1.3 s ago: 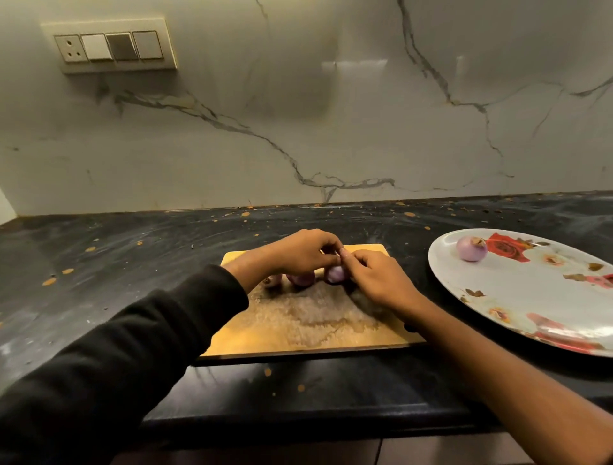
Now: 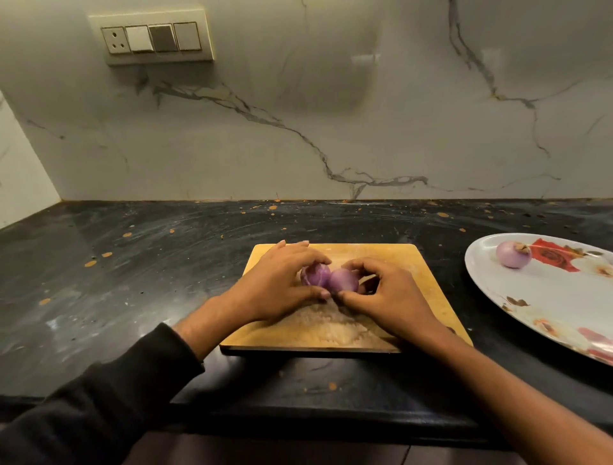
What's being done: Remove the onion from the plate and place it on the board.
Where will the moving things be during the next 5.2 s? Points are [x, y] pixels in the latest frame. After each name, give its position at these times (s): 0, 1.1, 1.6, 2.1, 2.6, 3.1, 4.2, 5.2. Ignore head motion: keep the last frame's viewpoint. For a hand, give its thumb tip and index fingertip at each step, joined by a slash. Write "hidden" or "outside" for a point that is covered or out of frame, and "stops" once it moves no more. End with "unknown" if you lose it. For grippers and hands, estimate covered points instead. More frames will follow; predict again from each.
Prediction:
pale purple onion with stem: [513, 254] [513, 254] [513, 254] [513, 254] [513, 254] [513, 254] [521, 258] [357, 239]
round purple onion: [344, 281] [343, 261] [334, 258] stops
light purple onion: hidden [298, 262] [302, 252] [310, 249] [316, 253] stops
left hand: [326, 291]/[330, 258] [327, 289]/[320, 258] [328, 277]/[324, 244] [332, 282]/[324, 238] [333, 281]/[321, 234] [410, 244]/[405, 209] [507, 262]/[513, 242] [335, 248]/[332, 220]
right hand: [340, 292]/[342, 264] [337, 271]/[344, 251] [332, 265]/[335, 244] [333, 267]/[337, 238] [333, 271]/[338, 236] [405, 245]/[413, 217] [510, 270]/[523, 246] [351, 243]/[357, 224]

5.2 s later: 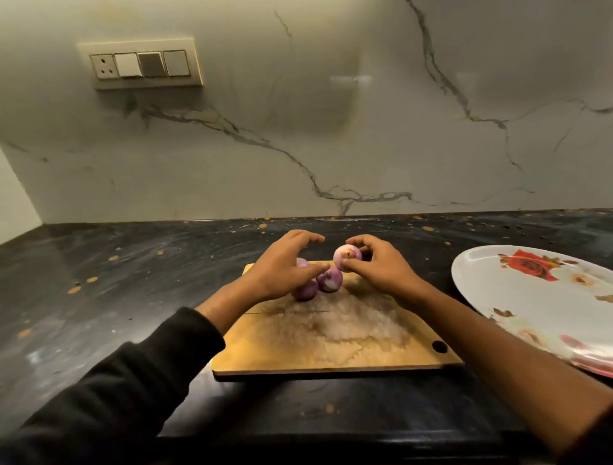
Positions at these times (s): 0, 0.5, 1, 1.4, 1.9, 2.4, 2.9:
pale purple onion with stem: [348, 256] [326, 260] [331, 268] [337, 277] stops
round purple onion: [329, 279] [329, 279] [335, 286] [342, 297] stops
left hand: [327, 266]/[322, 238] [329, 290]/[319, 247] [335, 302]/[331, 258] [342, 301]/[334, 261] [343, 298]/[333, 261] stops
right hand: [342, 260]/[347, 241] [321, 266]/[322, 243] [330, 303]/[325, 256] [324, 316]/[331, 255] [321, 317]/[332, 253] stops

